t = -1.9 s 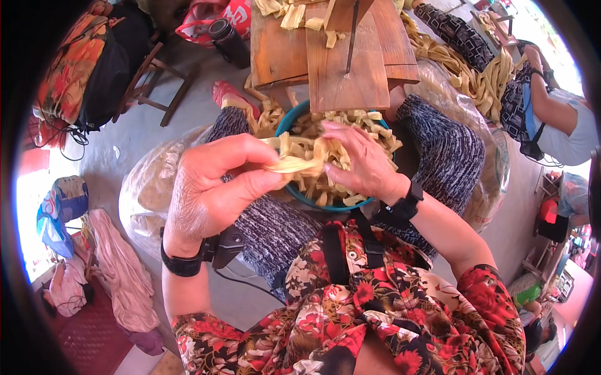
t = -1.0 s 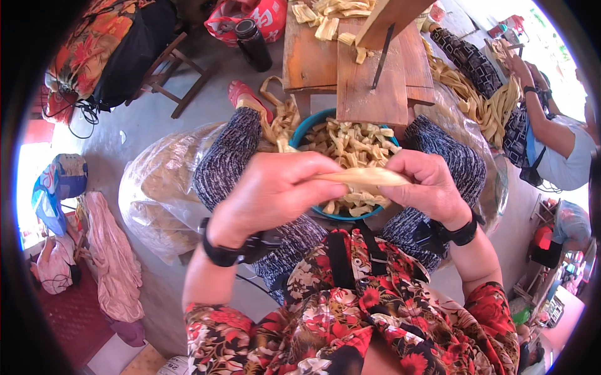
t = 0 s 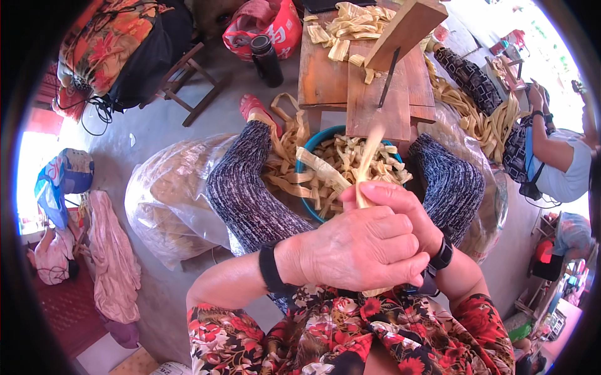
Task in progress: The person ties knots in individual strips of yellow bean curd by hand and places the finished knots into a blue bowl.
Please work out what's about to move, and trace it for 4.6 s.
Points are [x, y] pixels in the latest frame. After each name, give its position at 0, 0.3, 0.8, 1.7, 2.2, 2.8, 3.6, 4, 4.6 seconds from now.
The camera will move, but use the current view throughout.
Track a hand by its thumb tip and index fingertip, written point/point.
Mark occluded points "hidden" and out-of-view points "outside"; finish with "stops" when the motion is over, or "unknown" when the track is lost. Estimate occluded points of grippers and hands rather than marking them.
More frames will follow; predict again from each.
long yellow bean curd strip: [364, 183] [381, 186] [372, 197] [377, 204] [386, 200] [387, 188] [365, 136] [392, 127] [401, 185]
left hand: [400, 270]/[415, 254] [352, 184]/[359, 171] [376, 210]/[372, 221] [386, 204]/[383, 186] [380, 188]/[392, 187] [355, 189]/[354, 184] [363, 107]/[352, 110] [393, 133]/[388, 134] [380, 194]/[377, 180]
right hand: [375, 179]/[353, 195] [384, 185]/[373, 188] [393, 187]/[383, 174] [400, 191]/[396, 186] [409, 195]/[396, 157] [429, 194]/[414, 214] [407, 118]/[408, 124] [412, 121]/[406, 127] [416, 198]/[408, 202]

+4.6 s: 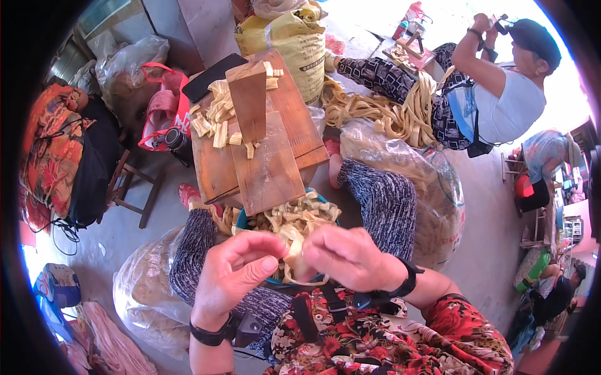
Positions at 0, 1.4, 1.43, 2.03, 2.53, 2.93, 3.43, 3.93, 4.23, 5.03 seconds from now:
long yellow bean curd strip: [295, 248] [283, 263] [281, 264] [280, 261] [280, 264] [292, 273] [283, 247] [294, 272] [294, 286] [248, 206]
left hand: [277, 265]/[278, 249] [268, 239]/[271, 235] [263, 236]/[269, 234] [264, 246]/[267, 232] [279, 264]/[274, 255] [272, 256]/[272, 238] [292, 254]/[297, 250] [281, 280]/[278, 272] [280, 286]/[287, 279] [228, 180]/[224, 187]
right hand: [308, 257]/[306, 262] [305, 256]/[305, 234] [308, 253]/[307, 233] [311, 262]/[310, 254] [299, 267]/[300, 243] [310, 267]/[286, 233] [297, 258]/[306, 268] [304, 261]/[293, 278] [302, 284]/[293, 311] [291, 166]/[304, 169]

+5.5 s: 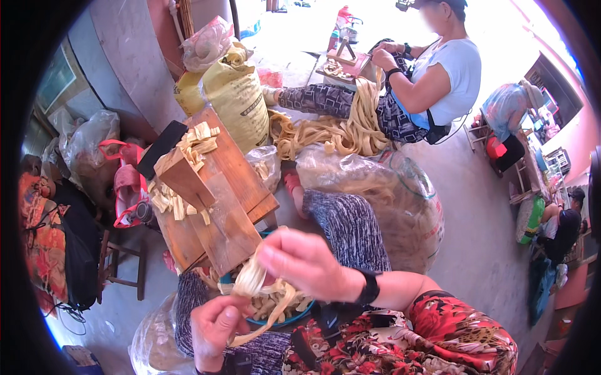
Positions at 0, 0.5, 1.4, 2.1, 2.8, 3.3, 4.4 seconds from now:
long yellow bean curd strip: [252, 281] [263, 326] [258, 303] [255, 304] [232, 286] [260, 313] [268, 302]
left hand: [239, 309]/[242, 300] [251, 317]/[241, 307] [256, 308]/[272, 300] [244, 308]/[241, 301] [204, 235]/[203, 241] [247, 299]/[251, 286] [263, 303]/[276, 299]
right hand: [265, 256]/[260, 262] [255, 308]/[262, 310] [274, 296]/[258, 271] [260, 293]/[273, 310] [244, 220]/[252, 215] [269, 296]/[262, 292] [276, 286]/[269, 273]

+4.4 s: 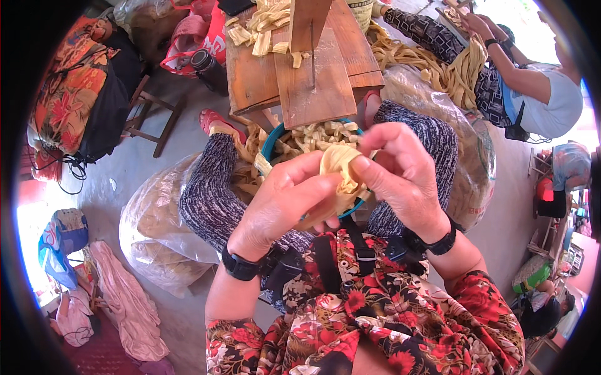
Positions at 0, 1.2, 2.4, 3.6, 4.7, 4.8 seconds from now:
long yellow bean curd strip: [341, 175] [318, 117] [337, 185] [331, 167] [336, 108] [364, 114]
left hand: [335, 173]/[346, 177] [287, 120]/[283, 123] [340, 175]/[341, 150] [301, 177]/[297, 167] [330, 125]/[331, 124] [324, 179]/[330, 165]
right hand: [366, 157]/[361, 139] [357, 115]/[353, 136] [351, 156]/[344, 172] [391, 140]/[359, 159] [380, 76]/[362, 86] [413, 71]/[393, 81]

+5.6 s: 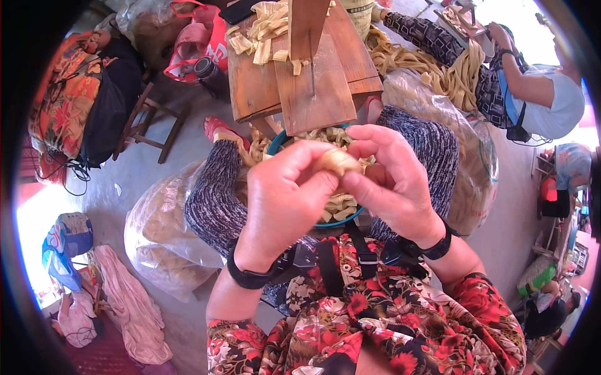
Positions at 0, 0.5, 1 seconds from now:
long yellow bean curd strip: [338, 163] [345, 173] [348, 178]
left hand: [338, 173]/[340, 157] [343, 180]/[351, 180] [311, 185]/[305, 179]
right hand: [353, 176]/[354, 141] [364, 166]/[365, 135] [386, 141]/[360, 167]

